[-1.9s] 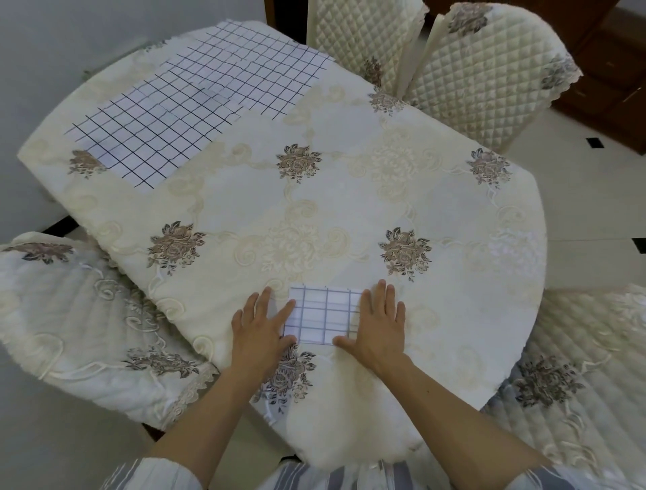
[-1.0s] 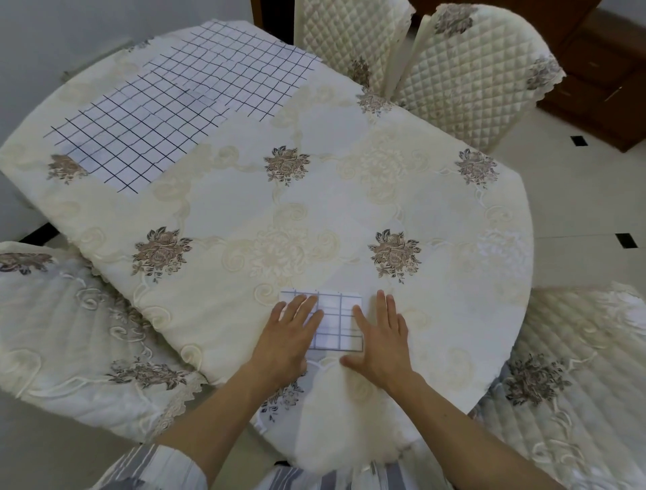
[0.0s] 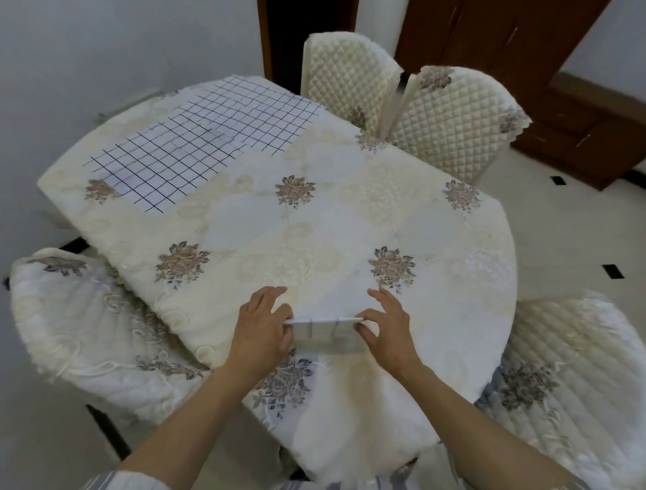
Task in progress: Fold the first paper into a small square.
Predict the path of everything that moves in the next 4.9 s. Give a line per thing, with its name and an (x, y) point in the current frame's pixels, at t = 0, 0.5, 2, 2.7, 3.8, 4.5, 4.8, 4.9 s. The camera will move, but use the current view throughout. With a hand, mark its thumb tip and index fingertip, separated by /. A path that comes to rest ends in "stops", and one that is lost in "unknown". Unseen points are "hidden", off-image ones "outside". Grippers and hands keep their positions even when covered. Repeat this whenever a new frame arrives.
small folded white grid paper: (324, 323) (361, 349) (595, 282) (602, 184) (466, 130) (383, 143) (352, 165) (345, 171)
left hand: (287, 329)/(285, 325) (326, 334)/(325, 333) (540, 276)/(545, 283) (573, 193)/(580, 198) (459, 154)/(468, 160) (394, 163)/(405, 165) (363, 184)/(379, 183) (356, 192)/(370, 190)
right hand: (357, 325)/(356, 322) (405, 341)/(409, 344) (631, 258)/(628, 261) (607, 164)/(608, 168) (449, 107)/(452, 111) (351, 127)/(351, 127) (320, 153)/(324, 153) (315, 160)/(321, 160)

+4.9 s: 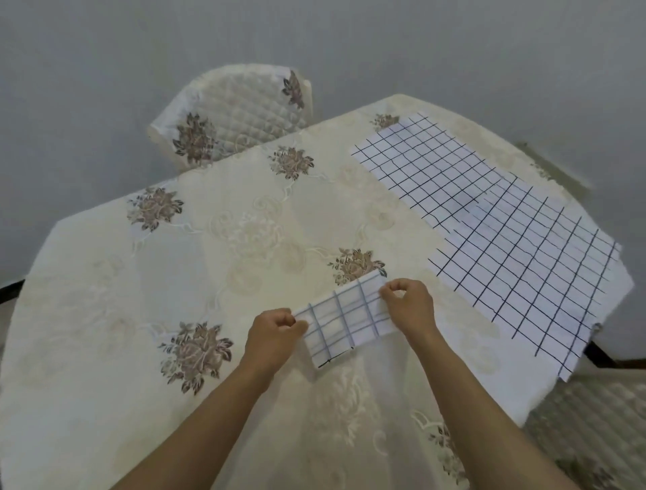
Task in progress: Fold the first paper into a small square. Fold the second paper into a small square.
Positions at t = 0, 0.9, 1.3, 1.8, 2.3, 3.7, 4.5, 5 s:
small folded white grid paper: (346, 318) (339, 260) (338, 260) (345, 255) stops
left hand: (306, 325)/(294, 340) (313, 259)/(311, 265) (326, 264)/(309, 238) (322, 266)/(300, 246) (308, 253)/(291, 230) unknown
right hand: (382, 287)/(380, 294) (371, 235)/(369, 234) (355, 244)/(357, 222) (364, 246)/(371, 227) (385, 258)/(393, 230) unknown

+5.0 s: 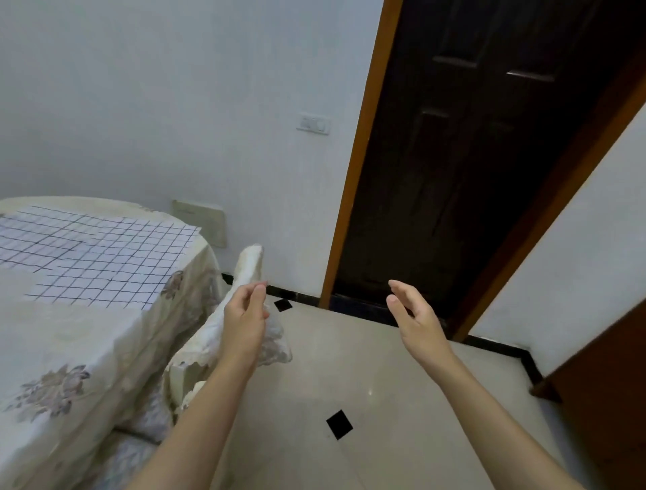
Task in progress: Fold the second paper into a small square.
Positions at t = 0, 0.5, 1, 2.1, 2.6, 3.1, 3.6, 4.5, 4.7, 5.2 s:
white grid paper: (119, 261) (119, 261) (119, 261) (119, 261) (119, 261) (119, 261) (119, 261) (119, 261) (119, 261) (136, 259)
left hand: (259, 286)/(268, 283) (294, 237)/(300, 238) (287, 199)/(294, 200) (198, 170)/(199, 172) (161, 182)/(158, 181) (130, 192)/(126, 192) (150, 209)/(148, 210) (192, 217)/(187, 230) (197, 220)/(192, 230) (195, 223)/(194, 221)
right hand: (390, 293)/(390, 276) (376, 249)/(374, 241) (343, 205)/(339, 201) (226, 168)/(222, 168) (170, 166)/(162, 165) (130, 168)/(119, 172) (121, 189)/(109, 196) (172, 217)/(157, 222) (181, 220)/(165, 228) (186, 222)/(171, 230)

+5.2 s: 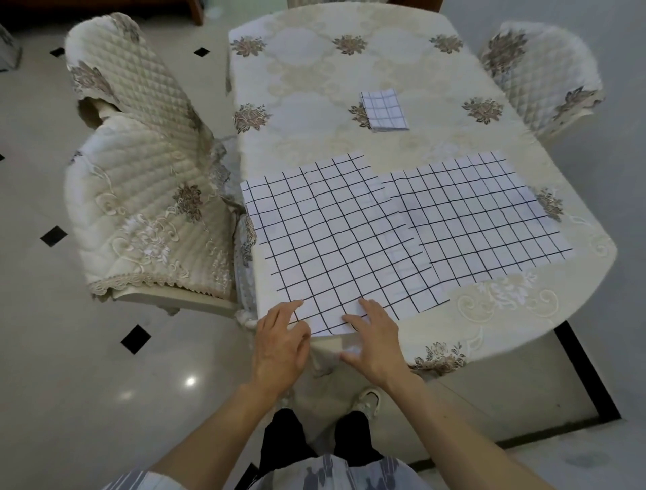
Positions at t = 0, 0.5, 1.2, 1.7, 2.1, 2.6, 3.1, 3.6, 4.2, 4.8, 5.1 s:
white grid paper: (335, 247) (325, 240) (344, 253) (342, 250) (340, 242) (340, 222) (336, 216) stops
left hand: (304, 342)/(303, 340) (282, 317)/(282, 315) (288, 306)/(288, 304) (271, 268)/(267, 269) (265, 239)/(260, 243) (265, 191)/(262, 193) (267, 169)/(266, 172) (269, 181)/(265, 175) (311, 254)/(304, 233) (292, 252)/(284, 231) (278, 247)/(271, 228)
right hand: (338, 353)/(342, 317) (386, 317)/(381, 303) (429, 336)/(433, 334) (429, 278)/(431, 279) (420, 235)/(422, 240) (416, 182)/(416, 187) (404, 165)/(404, 170) (399, 171)/(402, 167) (330, 249)/(331, 226) (379, 245)/(382, 230) (395, 249)/(405, 232)

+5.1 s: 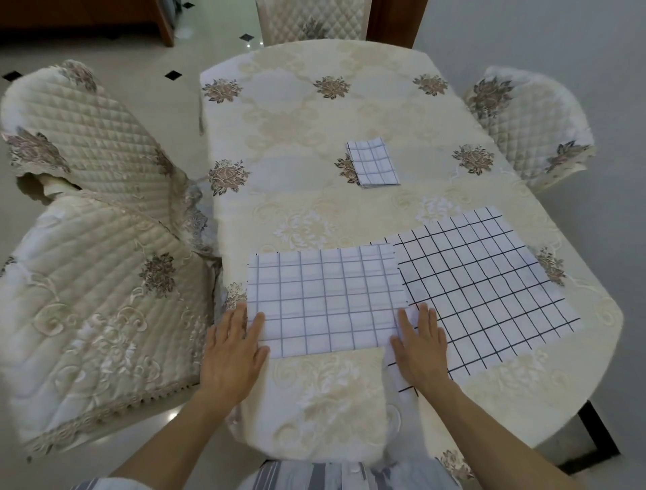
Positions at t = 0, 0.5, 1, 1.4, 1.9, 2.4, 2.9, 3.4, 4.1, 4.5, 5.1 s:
white grid paper: (326, 300) (326, 300) (326, 300) (326, 300) (329, 296) (343, 305) (380, 346) (391, 356) (397, 350) (397, 342) (397, 338)
left hand: (265, 344)/(255, 316) (270, 365)/(262, 326) (269, 358)/(288, 311) (258, 356)/(288, 310) (269, 338)/(269, 333) (312, 363)/(307, 361) (338, 413)/(334, 389) (321, 401)/(321, 377) (336, 372)/(326, 372) (344, 353)/(338, 362) (344, 362)/(331, 364)
right hand: (396, 334)/(405, 310) (335, 337)/(345, 310) (316, 354)/(336, 320) (320, 354)/(337, 320) (318, 357)/(335, 319) (330, 368)/(333, 359) (384, 396)/(384, 396) (418, 407)/(420, 399) (430, 379)/(447, 365) (435, 372)/(440, 389) (437, 384)/(448, 400)

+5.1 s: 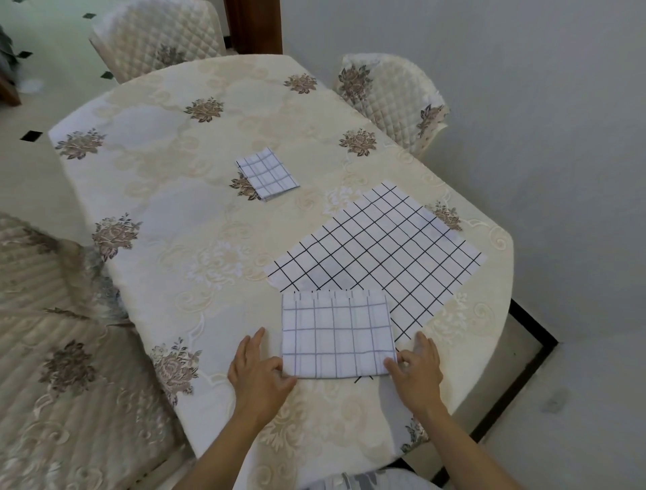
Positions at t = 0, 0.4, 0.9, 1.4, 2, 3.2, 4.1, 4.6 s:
left hand: (295, 377)/(282, 386) (289, 364)/(283, 381) (281, 361)/(281, 376) (282, 366)/(277, 375) (332, 356)/(321, 317) (318, 340)/(311, 305) (305, 370)/(297, 332) (307, 372)/(336, 329)
right hand: (384, 360)/(395, 372) (377, 372)/(390, 376) (382, 364)/(389, 373) (382, 366)/(389, 371) (343, 348)/(353, 315) (359, 331)/(371, 303) (347, 347)/(363, 311) (340, 367)/(358, 323)

